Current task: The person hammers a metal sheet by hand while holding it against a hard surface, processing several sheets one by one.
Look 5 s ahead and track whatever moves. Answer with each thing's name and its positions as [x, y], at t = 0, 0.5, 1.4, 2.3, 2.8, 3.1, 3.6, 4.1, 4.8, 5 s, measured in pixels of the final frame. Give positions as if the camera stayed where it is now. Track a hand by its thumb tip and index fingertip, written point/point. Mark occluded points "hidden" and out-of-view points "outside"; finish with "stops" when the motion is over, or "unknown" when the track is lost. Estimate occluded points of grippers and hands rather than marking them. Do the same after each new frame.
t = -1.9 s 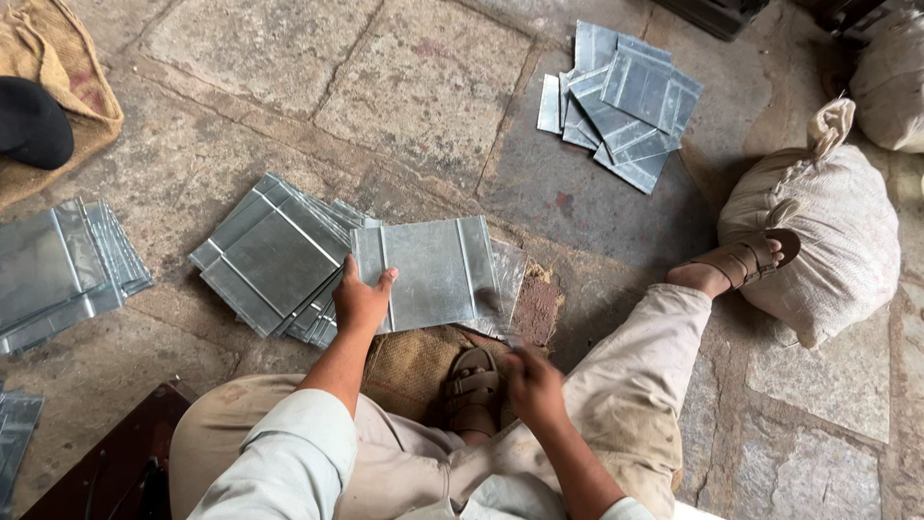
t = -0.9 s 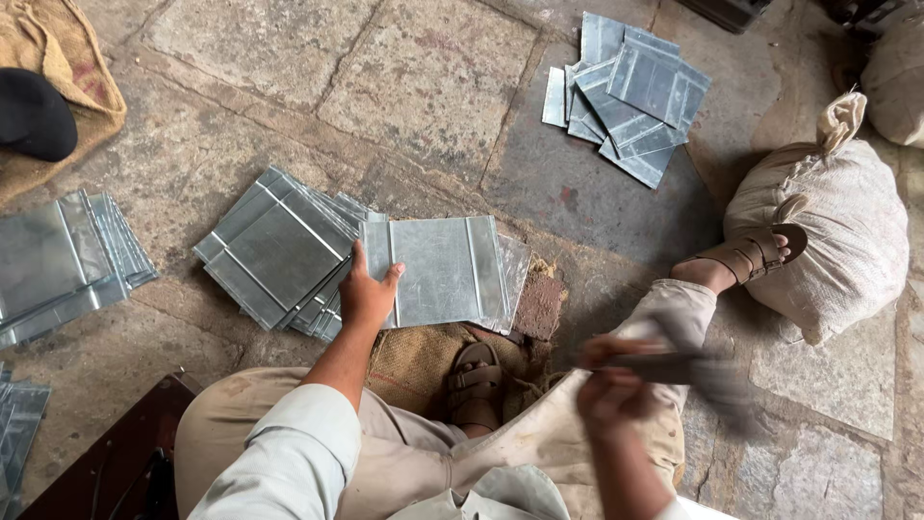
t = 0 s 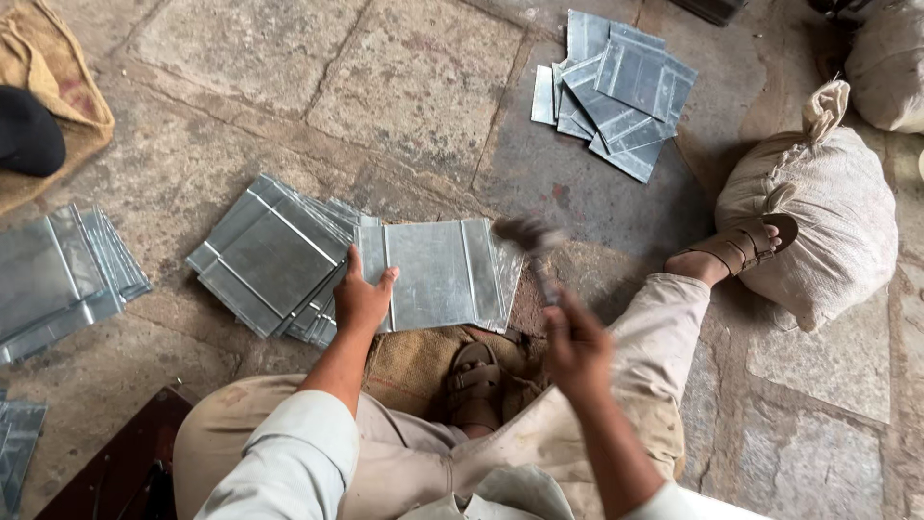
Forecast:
hammer: [539, 264] [515, 291] [636, 326] [522, 257] [505, 288] [642, 269] [574, 213] [525, 226] [600, 219] [507, 280]
right hand: [551, 318]/[551, 297] [529, 328]/[530, 315] [560, 334]/[568, 312] [538, 303]/[546, 284] [516, 322]/[523, 307] [599, 319]/[588, 321] [579, 276]/[572, 254] [547, 282]/[545, 268] [581, 272]/[570, 277] [514, 297]/[513, 292]

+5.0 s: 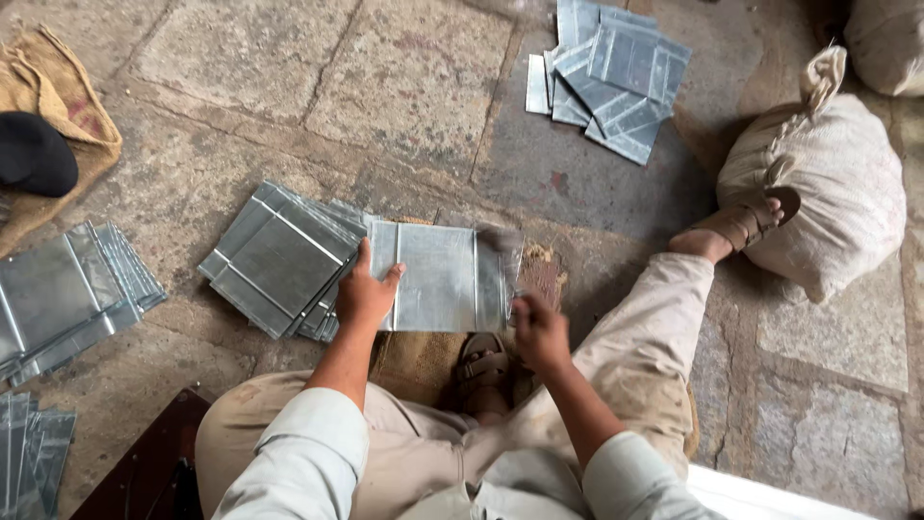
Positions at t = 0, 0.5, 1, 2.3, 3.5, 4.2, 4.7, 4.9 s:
galvanized metal sheet: [436, 277] [438, 282] [437, 284] [433, 283] [421, 279] [423, 275] stops
hammer: [507, 270] [588, 267] [612, 216] [509, 248] [545, 223] [557, 247] [553, 245] [521, 255]
left hand: [403, 270]/[361, 241] [405, 272]/[363, 242] [405, 268]/[361, 236] [406, 271]/[363, 237] [380, 267]/[350, 243] [378, 262]/[360, 247] [368, 258]/[354, 252] [370, 258]/[358, 251]
right hand: [515, 287]/[514, 282] [568, 294]/[566, 289] [583, 268]/[574, 260] [521, 270]/[525, 251] [554, 264]/[561, 248] [557, 284]/[556, 274] [547, 283]/[548, 269] [535, 292]/[540, 284]

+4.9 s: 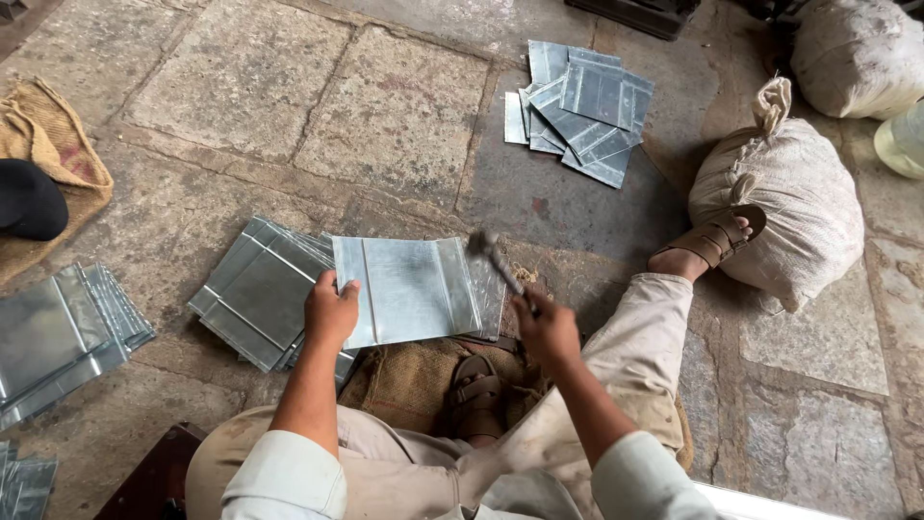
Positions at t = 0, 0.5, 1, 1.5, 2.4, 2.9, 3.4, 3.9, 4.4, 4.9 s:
galvanized metal sheet: [404, 290] [400, 288] [398, 285] [399, 284] [390, 281] [425, 284] [422, 287] [405, 279] [402, 280] [410, 287]
hammer: [502, 270] [504, 270] [516, 271] [514, 298] [526, 321] [532, 344] [534, 313] [562, 321] [663, 341] [643, 325]
left hand: [356, 281]/[344, 275] [349, 282]/[340, 272] [347, 282]/[344, 275] [344, 278]/[341, 272] [340, 279]/[333, 272] [360, 304]/[364, 268] [381, 290]/[371, 302] [386, 287]/[342, 303] [382, 286]/[337, 300] [389, 290]/[348, 292]
right hand: [518, 305]/[523, 297] [521, 309]/[527, 296] [525, 313]/[529, 295] [519, 326]/[523, 313] [533, 340]/[524, 354] [539, 342]/[523, 359] [536, 335]/[538, 339] [538, 335]/[529, 327] [554, 326]/[555, 324] [568, 335]/[567, 325]

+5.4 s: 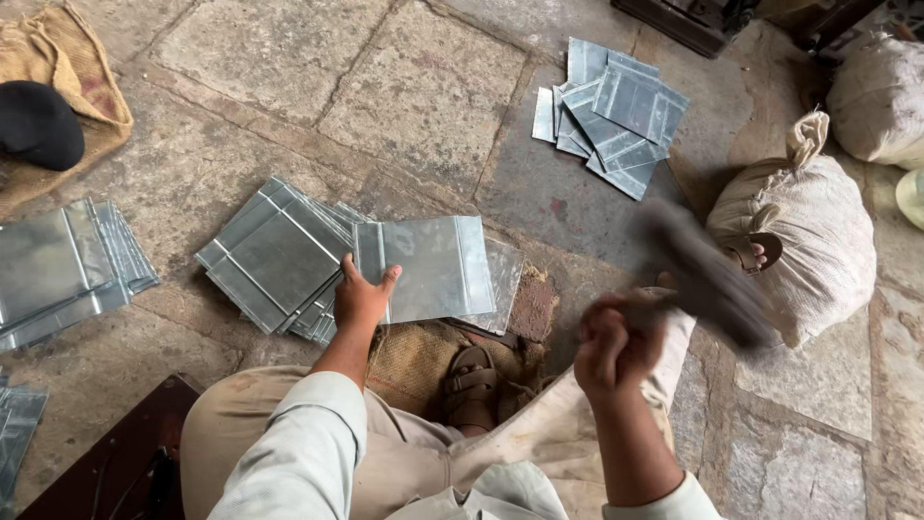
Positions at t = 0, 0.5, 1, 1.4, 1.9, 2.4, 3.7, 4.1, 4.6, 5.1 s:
galvanized metal sheet: [422, 269] [424, 275] [425, 270] [434, 277] [434, 278] [445, 279] [440, 285] stops
hammer: [671, 296] [642, 265] [615, 253] [502, 313] [544, 312] [668, 349] [509, 309] [727, 362] [715, 307] [685, 284]
left hand: [401, 268]/[346, 256] [401, 274]/[349, 256] [403, 274]/[350, 256] [406, 274]/[356, 252] [409, 276]/[359, 253] [421, 277]/[366, 251] [415, 281]/[365, 255] stops
right hand: [592, 300]/[596, 302] [592, 300]/[587, 303] [576, 300]/[578, 294] [518, 335]/[520, 333] [532, 334]/[532, 327] [564, 329]/[574, 322] [528, 339]/[536, 339] [605, 320]/[607, 315] [603, 302]/[601, 306] [606, 303]/[598, 306]

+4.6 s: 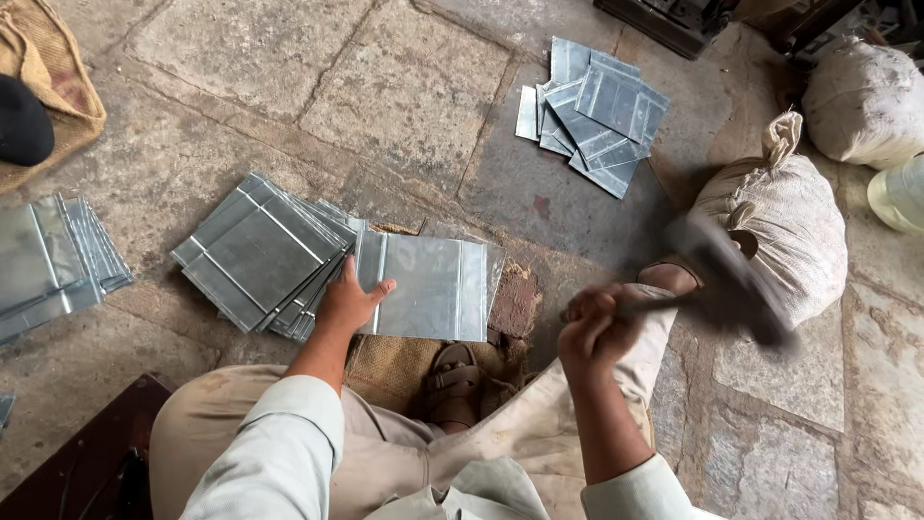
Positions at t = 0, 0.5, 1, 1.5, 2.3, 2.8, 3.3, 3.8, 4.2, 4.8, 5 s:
hammer: [686, 300] [657, 279] [599, 261] [551, 244] [575, 288] [590, 283] [531, 263] [493, 275] [502, 256] [502, 282] [483, 306]
right hand: [580, 298]/[578, 302] [582, 299]/[575, 301] [564, 303]/[565, 310] [551, 300]/[551, 303] [522, 309]/[531, 307] [534, 304]/[546, 300] [529, 304]/[532, 299] [516, 316]/[517, 301] [522, 303]/[530, 282] [517, 334]/[524, 317] [512, 352]/[519, 341]

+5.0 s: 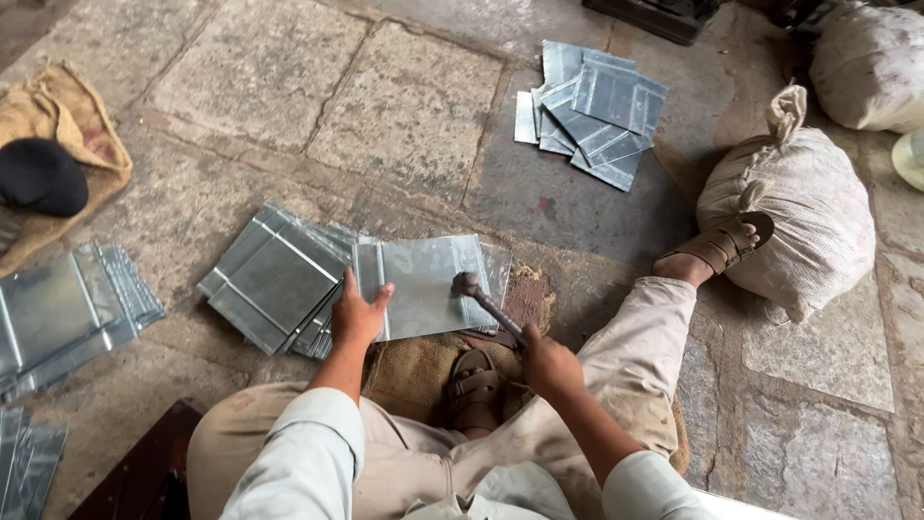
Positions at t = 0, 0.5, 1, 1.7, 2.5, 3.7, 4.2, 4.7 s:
galvanized metal sheet: [422, 287] [418, 285] [413, 280] [409, 267] [408, 284] [416, 299] [409, 293] [427, 295]
hammer: [491, 308] [495, 308] [505, 298] [538, 345] [535, 350] [511, 244] [527, 302] [546, 326]
left hand: [394, 286]/[343, 267] [388, 284]/[341, 270] [383, 279]/[337, 269] [362, 267]/[350, 266] [347, 295]/[354, 296] [383, 305]/[335, 275] [374, 289]/[340, 282] [374, 312]/[398, 301]
right hand: [523, 350]/[529, 339] [531, 351]/[532, 331] [537, 350]/[541, 332] [528, 391]/[531, 387] [538, 342]/[529, 345] [508, 281]/[521, 258] [527, 330]/[534, 313] [545, 347]/[549, 340]

